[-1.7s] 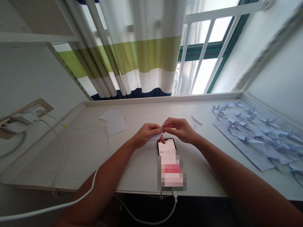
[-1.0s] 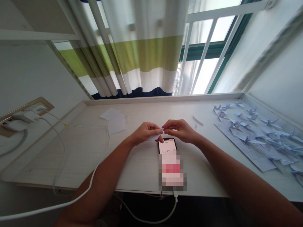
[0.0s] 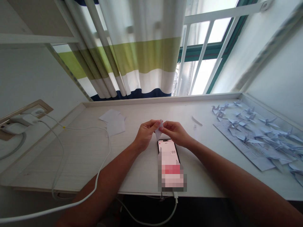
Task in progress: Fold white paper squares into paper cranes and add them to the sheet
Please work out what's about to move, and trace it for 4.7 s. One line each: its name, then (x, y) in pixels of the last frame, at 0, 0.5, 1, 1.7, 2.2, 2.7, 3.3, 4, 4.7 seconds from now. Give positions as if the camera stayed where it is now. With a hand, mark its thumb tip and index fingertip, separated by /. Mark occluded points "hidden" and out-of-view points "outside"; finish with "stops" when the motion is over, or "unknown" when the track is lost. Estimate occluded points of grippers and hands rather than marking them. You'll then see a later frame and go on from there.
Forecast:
partly folded white paper: (159, 129) (162, 129) (163, 128) (163, 130) (164, 132) (164, 136) (164, 135) (164, 137) (162, 127)
left hand: (160, 122)/(162, 122) (159, 122)/(158, 122) (158, 125)/(159, 123) (158, 125)/(158, 125) (160, 128)/(159, 131) (159, 133)/(158, 136) (161, 135)/(160, 137) (160, 135)/(160, 136) (159, 127)/(158, 128)
right hand: (159, 128)/(160, 131) (162, 127)/(158, 126) (165, 127)/(159, 125) (163, 128)/(159, 128) (162, 130)/(159, 130) (163, 134)/(159, 134) (164, 134)/(159, 133) (162, 134)/(159, 135) (165, 125)/(164, 127)

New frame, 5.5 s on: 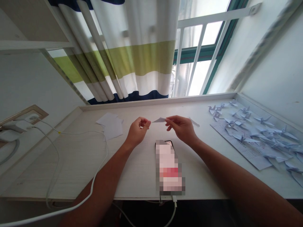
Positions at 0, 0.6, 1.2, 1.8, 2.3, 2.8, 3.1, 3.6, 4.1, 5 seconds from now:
partly folded white paper: (160, 120) (155, 119) (156, 124) (157, 126) (158, 123) (158, 127) stops
left hand: (153, 121)/(150, 122) (156, 122)/(157, 123) (158, 125)/(154, 120) (161, 128)/(154, 128) (162, 130)/(160, 127) (160, 126)/(158, 123) (161, 126)/(158, 125) stops
right hand: (166, 120)/(165, 121) (158, 132)/(155, 130) (160, 129)/(157, 123) (158, 128)/(162, 129) (160, 125)/(161, 124) (159, 126)/(159, 124) (159, 125)/(160, 126) (160, 126)/(160, 126) (162, 125)/(162, 126) (161, 126)/(162, 129)

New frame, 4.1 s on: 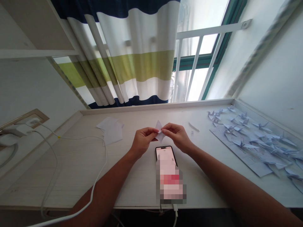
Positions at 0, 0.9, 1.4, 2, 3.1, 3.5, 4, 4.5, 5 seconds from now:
left hand: (160, 131)/(159, 131) (159, 131)/(159, 131) (158, 130)/(158, 134) (158, 129)/(159, 134) (158, 134)/(160, 130) (159, 132)/(156, 128) (157, 133)/(157, 129) (158, 132)/(158, 127) (157, 132)/(157, 124)
right hand: (162, 130)/(162, 131) (161, 131)/(162, 134) (160, 132)/(161, 135) (162, 130)/(161, 134) (162, 130)/(161, 130) (161, 132)/(160, 129) (161, 139)/(156, 138) (162, 136)/(158, 137) (162, 134)/(158, 134)

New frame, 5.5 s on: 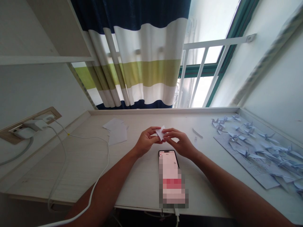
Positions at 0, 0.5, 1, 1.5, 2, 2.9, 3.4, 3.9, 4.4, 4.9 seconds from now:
left hand: (162, 137)/(162, 128) (163, 135)/(161, 134) (164, 139)/(159, 135) (163, 137)/(161, 132) (162, 136)/(160, 135) (163, 140)/(161, 129) (162, 139)/(162, 133) (162, 139)/(159, 136) (161, 138)/(162, 137) (163, 139)/(163, 137)
right hand: (165, 139)/(162, 138) (162, 141)/(160, 135) (163, 139)/(162, 132) (164, 138)/(161, 134) (165, 136)/(165, 135) (163, 139)/(162, 133) (165, 138)/(161, 134) (166, 137)/(164, 135) (166, 137)/(164, 137) (165, 137)/(164, 133)

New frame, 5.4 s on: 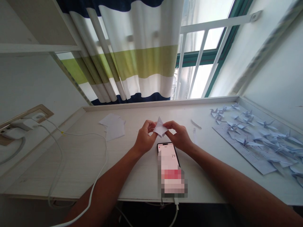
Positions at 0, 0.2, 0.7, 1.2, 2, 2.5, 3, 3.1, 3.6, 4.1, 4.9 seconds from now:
left hand: (160, 130)/(156, 128) (158, 128)/(155, 126) (161, 129)/(158, 130) (158, 126)/(155, 127) (157, 128)/(161, 125) (155, 131)/(159, 130) (152, 131)/(157, 131) (152, 132)/(158, 131) (155, 136)/(160, 134) (153, 134)/(155, 134) (152, 133)/(154, 134)
right hand: (164, 129)/(164, 127) (163, 130)/(164, 128) (162, 128)/(164, 127) (158, 131)/(159, 125) (166, 125)/(164, 124) (162, 134)/(159, 134) (164, 134)/(161, 135) (164, 133)/(161, 135) (162, 135)/(158, 132) (162, 133)/(159, 133) (164, 133)/(163, 134)

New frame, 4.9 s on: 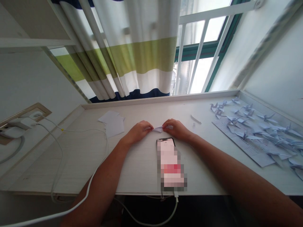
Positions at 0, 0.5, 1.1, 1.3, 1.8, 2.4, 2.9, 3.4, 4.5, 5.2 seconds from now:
partly folded white paper: (158, 129) (158, 129) (158, 129) (158, 128) (158, 130) (159, 130) (158, 130) (157, 129) (159, 120) (162, 127)
left hand: (151, 129)/(154, 130) (153, 129)/(154, 130) (154, 129)/(153, 130) (154, 127)/(153, 127) (159, 132)/(159, 132) (159, 133)/(158, 134) (155, 131)/(155, 132) (153, 129)/(154, 126) (159, 124)/(154, 117) (163, 128)/(162, 132)
right hand: (164, 129)/(162, 130) (164, 129)/(162, 129) (164, 129)/(161, 129) (164, 129)/(160, 129) (162, 130)/(159, 131) (162, 131)/(159, 132) (162, 131)/(159, 132) (163, 131)/(161, 130) (160, 125)/(161, 117) (161, 127)/(160, 125)

